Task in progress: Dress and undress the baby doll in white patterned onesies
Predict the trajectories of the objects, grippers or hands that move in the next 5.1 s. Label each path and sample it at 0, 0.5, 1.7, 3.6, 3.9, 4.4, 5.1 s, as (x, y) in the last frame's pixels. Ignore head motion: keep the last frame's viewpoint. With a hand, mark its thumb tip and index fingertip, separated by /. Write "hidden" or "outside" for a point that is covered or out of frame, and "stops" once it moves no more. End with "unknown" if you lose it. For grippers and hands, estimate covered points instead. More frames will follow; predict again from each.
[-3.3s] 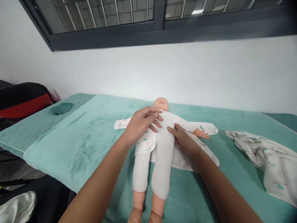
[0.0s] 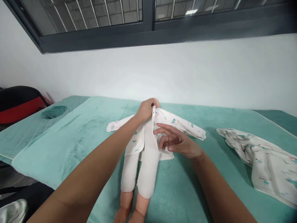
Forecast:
baby doll: (149, 147) (147, 156) stops
white patterned baby shirt: (155, 127) (148, 126) (142, 134) (140, 151) stops
white patterned baby pants: (265, 160) (265, 160) (228, 153) outside hidden hidden hidden
left hand: (154, 109)/(158, 109) (153, 140)/(149, 132) (129, 150)/(133, 139) (64, 146)/(59, 133) (97, 177)/(106, 143) (100, 186)/(109, 163) (103, 198)/(123, 168)
right hand: (168, 148)/(158, 124) (160, 133)/(157, 134) (228, 147)/(231, 147) (114, 141)/(119, 136) (60, 173)/(81, 158) (99, 150)/(103, 145) (122, 149)/(115, 150)

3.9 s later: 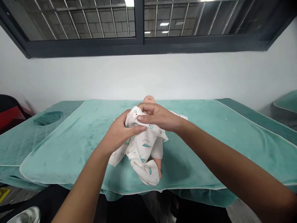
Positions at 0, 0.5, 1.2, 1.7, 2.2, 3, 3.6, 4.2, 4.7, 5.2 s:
baby doll: (157, 147) (157, 147) (157, 147) (157, 147) (157, 147) (157, 147) (157, 147) (157, 132) (157, 131) (152, 131)
white patterned baby pants: (141, 144) (147, 144) (156, 151) (163, 146) (163, 145) (159, 177) (160, 164) (161, 148) (163, 145) (163, 148)
left hand: (146, 127)/(142, 114) (151, 127)/(146, 125) (152, 135)/(151, 130) (152, 138)/(153, 131) (151, 135)/(153, 131) (160, 173)/(162, 167) (154, 149)/(156, 147) (162, 135)/(160, 133) (157, 128)/(154, 126) (152, 144)/(151, 145)
right hand: (139, 118)/(137, 118) (146, 112)/(143, 115) (155, 113)/(146, 120) (159, 113)/(148, 118) (162, 124)/(152, 129) (164, 177)/(160, 172) (168, 159)/(165, 151) (171, 137)/(169, 137) (177, 138)/(175, 135) (172, 139)/(170, 138)

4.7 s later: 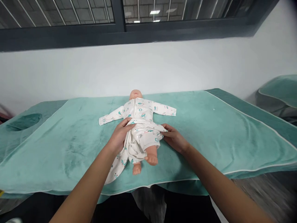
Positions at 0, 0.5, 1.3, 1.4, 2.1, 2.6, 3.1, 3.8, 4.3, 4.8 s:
white patterned baby pants: (138, 142) (135, 148) (129, 145) (127, 147) (124, 152) (128, 149) (130, 144) (130, 173) (126, 174) (118, 167)
left hand: (138, 124)/(137, 122) (128, 142)/(129, 144) (132, 126)/(132, 128) (132, 122)/(131, 125) (125, 125)/(129, 127) (125, 127)/(132, 129) (126, 132)/(130, 132) (124, 176)/(126, 166) (125, 173)/(125, 165) unknown
right hand: (161, 133)/(160, 130) (157, 134)/(156, 133) (139, 131)/(138, 130) (133, 141)/(134, 139) (129, 148)/(126, 142) (127, 135)/(123, 133) (127, 134)/(122, 132) (131, 163)/(132, 157) (128, 167)/(133, 160) (130, 169)/(126, 157)

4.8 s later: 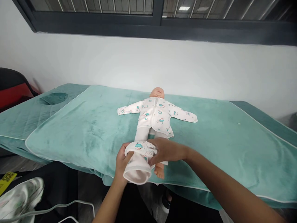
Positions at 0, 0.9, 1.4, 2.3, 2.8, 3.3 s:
white patterned baby shirt: (156, 116) (156, 112) (155, 112) (174, 113) stops
white patterned baby pants: (141, 160) (150, 147) (150, 147) (150, 145) (156, 140) (158, 131)
right hand: (150, 164)/(145, 152) (156, 131)/(159, 125) (161, 118)/(162, 121) (153, 139)/(157, 139) (170, 126)/(176, 130) (168, 106)/(169, 110)

